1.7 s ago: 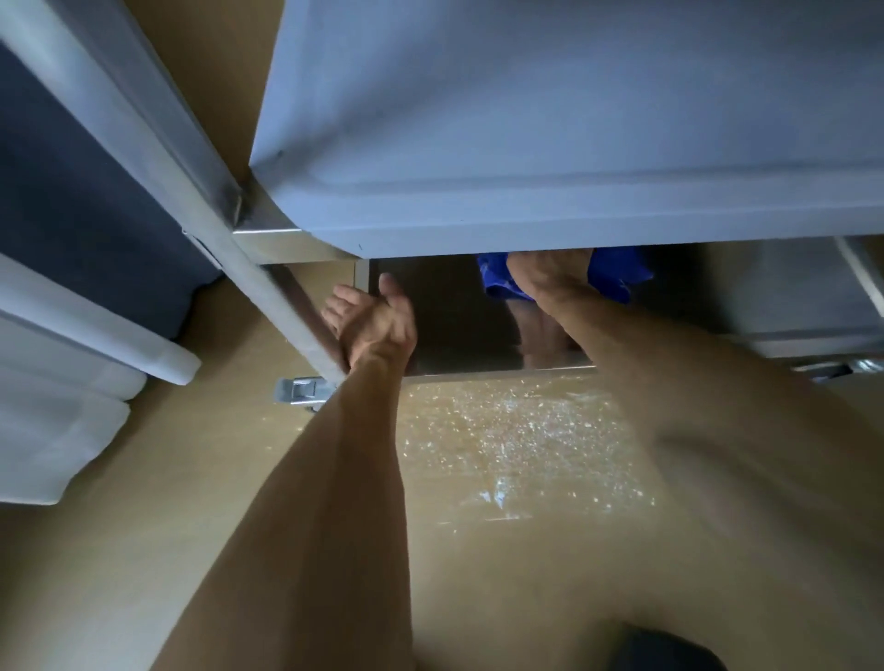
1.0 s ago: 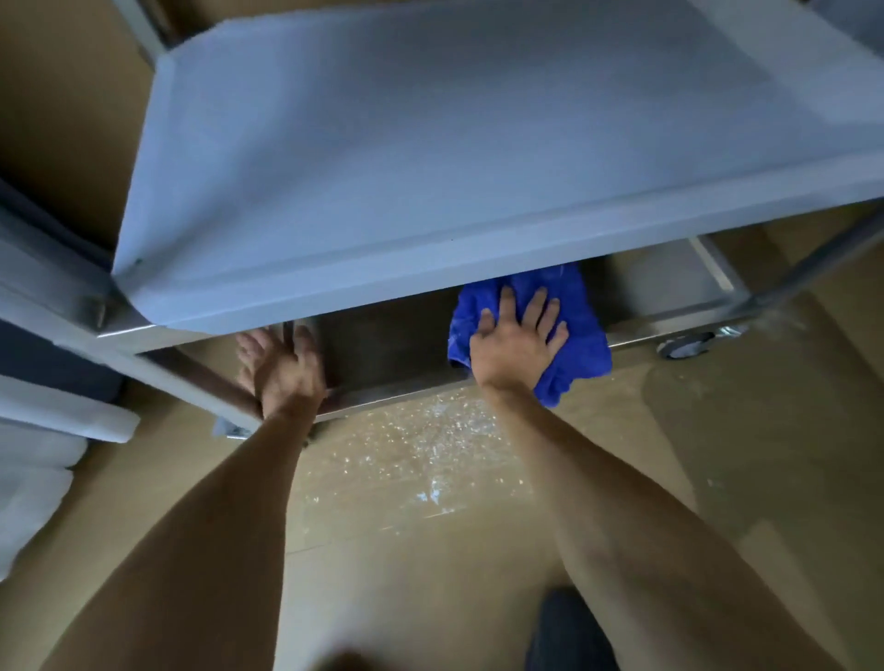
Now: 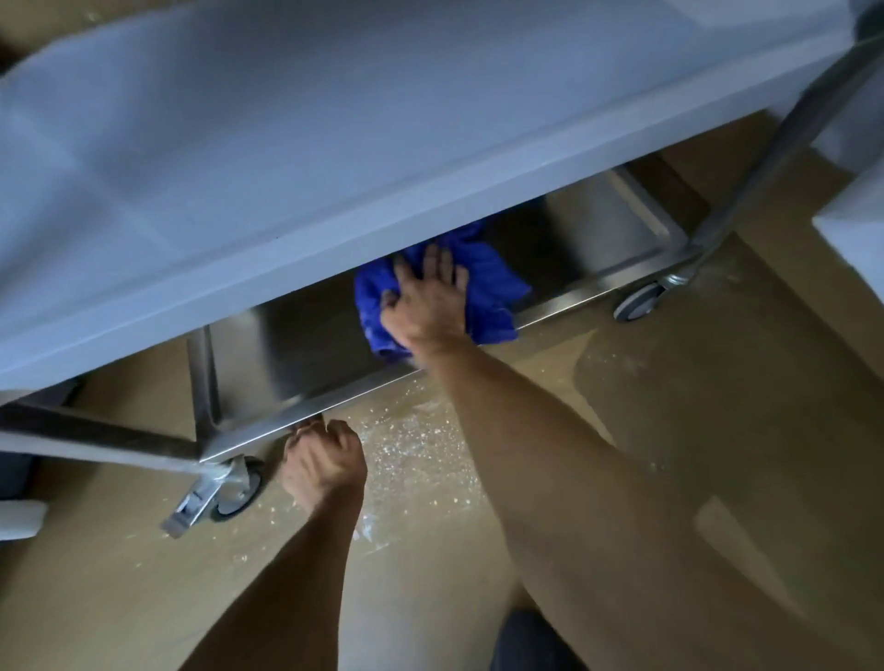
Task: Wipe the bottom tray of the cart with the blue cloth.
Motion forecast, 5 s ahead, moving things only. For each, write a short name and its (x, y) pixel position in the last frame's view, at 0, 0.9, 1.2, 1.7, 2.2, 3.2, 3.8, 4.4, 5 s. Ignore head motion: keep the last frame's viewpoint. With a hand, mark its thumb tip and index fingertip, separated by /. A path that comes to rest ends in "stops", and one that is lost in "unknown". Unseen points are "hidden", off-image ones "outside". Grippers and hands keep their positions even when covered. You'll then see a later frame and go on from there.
blue cloth: (439, 291) (469, 299) (312, 341) (530, 261) (426, 296) (337, 348) (411, 317) (212, 423) (283, 360)
left hand: (327, 422)/(331, 443) (311, 418)/(318, 443) (287, 430)/(292, 454) (286, 426)/(304, 447) (139, 481)/(119, 491) (104, 472)/(128, 483) (156, 483)/(132, 475) (127, 481)/(146, 488) (126, 476)/(145, 489)
right hand: (397, 298)/(408, 263) (429, 321)/(448, 300) (292, 358)/(311, 314) (485, 263)/(516, 215) (372, 292)/(405, 253) (300, 377)/(326, 338) (378, 345)/(406, 312) (198, 462)/(193, 416) (232, 328)/(255, 317)

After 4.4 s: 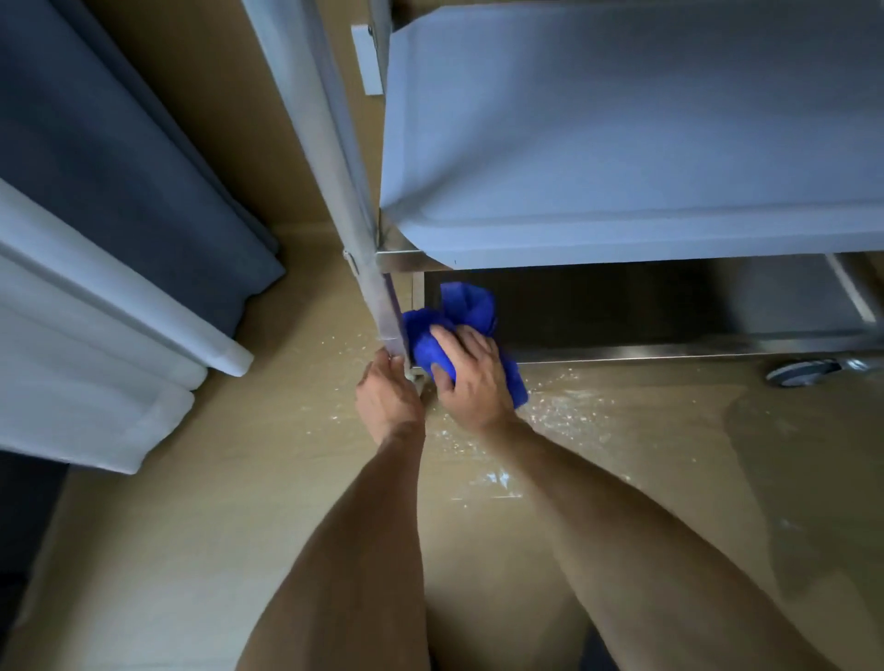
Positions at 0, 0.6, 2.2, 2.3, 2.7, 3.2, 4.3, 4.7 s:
blue cloth: (460, 340) (504, 311) outside (877, 333) (845, 338) (574, 303) (743, 344) outside
right hand: (443, 366)/(443, 329) (479, 271)/(491, 268) (867, 328)/outside (850, 326)/outside (817, 329)/(857, 312) (550, 292)/(558, 267) (712, 355)/(744, 331) (863, 334)/outside

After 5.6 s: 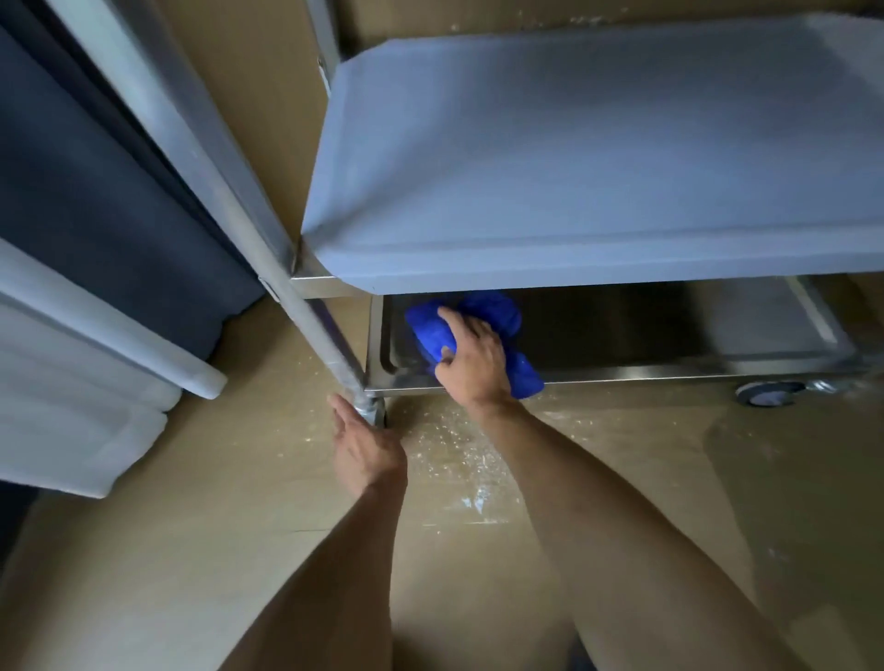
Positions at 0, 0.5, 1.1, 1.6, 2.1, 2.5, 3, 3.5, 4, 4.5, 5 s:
blue cloth: (471, 336) (464, 442) (515, 384) (510, 349) (472, 309) (405, 377) (517, 392) (407, 371) (735, 338) (859, 330) (620, 353)
left hand: (373, 426)/(331, 394) (347, 478)/(329, 434) (385, 446)/(381, 431) (364, 432)/(351, 421) (351, 373)/(333, 365) (346, 380)/(342, 381) (367, 429)/(326, 403) (366, 405)/(334, 386) (479, 443)/(466, 423) (517, 439)/(498, 409) (455, 461)/(429, 436)
right hand: (450, 356)/(445, 314) (454, 480)/(450, 433) (546, 326)/(511, 344) (476, 349)/(523, 311) (443, 305)/(442, 312) (371, 388)/(367, 346) (520, 407)/(535, 353) (396, 404)/(392, 357) (711, 365)/(742, 319) (821, 357)/(878, 319) (592, 381)/(618, 329)

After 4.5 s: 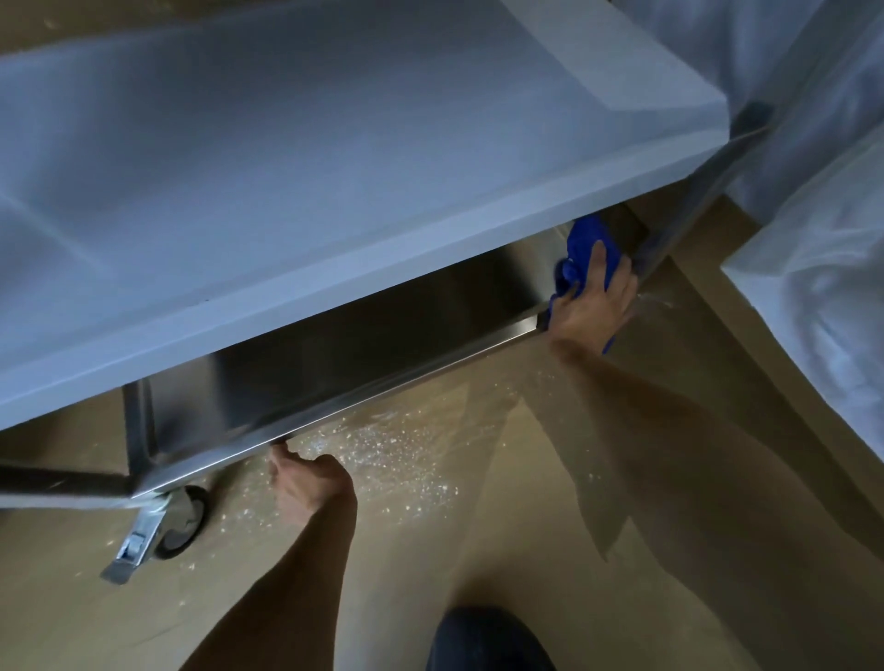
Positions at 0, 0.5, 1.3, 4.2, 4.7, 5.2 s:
blue cloth: (588, 263) (381, 352) (162, 606) hidden hidden hidden
left hand: (312, 471)/(288, 445) (237, 527)/(207, 507) (56, 663)/(58, 642) unknown
right hand: (568, 296)/(599, 250) (364, 388)/(368, 330) (171, 593)/(153, 538) unknown

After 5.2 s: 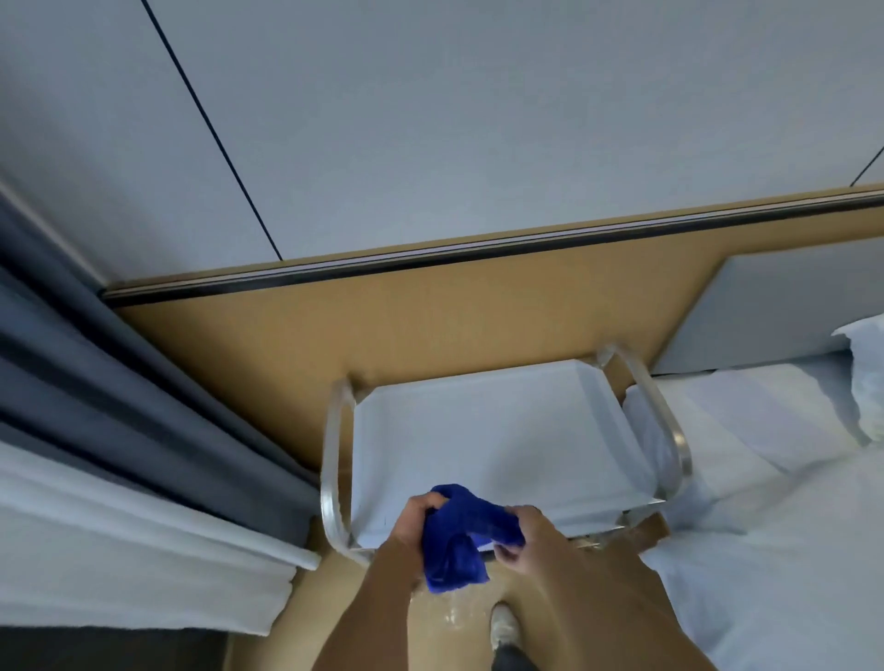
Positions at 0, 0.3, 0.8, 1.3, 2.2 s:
blue cloth: (463, 534) (472, 476) (450, 460) (450, 436) (465, 447)
left hand: (450, 510)/(459, 524) (453, 488)/(453, 495) (472, 514)/(467, 521) (426, 423)/(434, 440) (434, 477)/(424, 476)
right hand: (503, 512)/(499, 514) (503, 463)/(512, 457) (450, 488)/(459, 507) (484, 433)/(483, 432) (504, 459)/(520, 452)

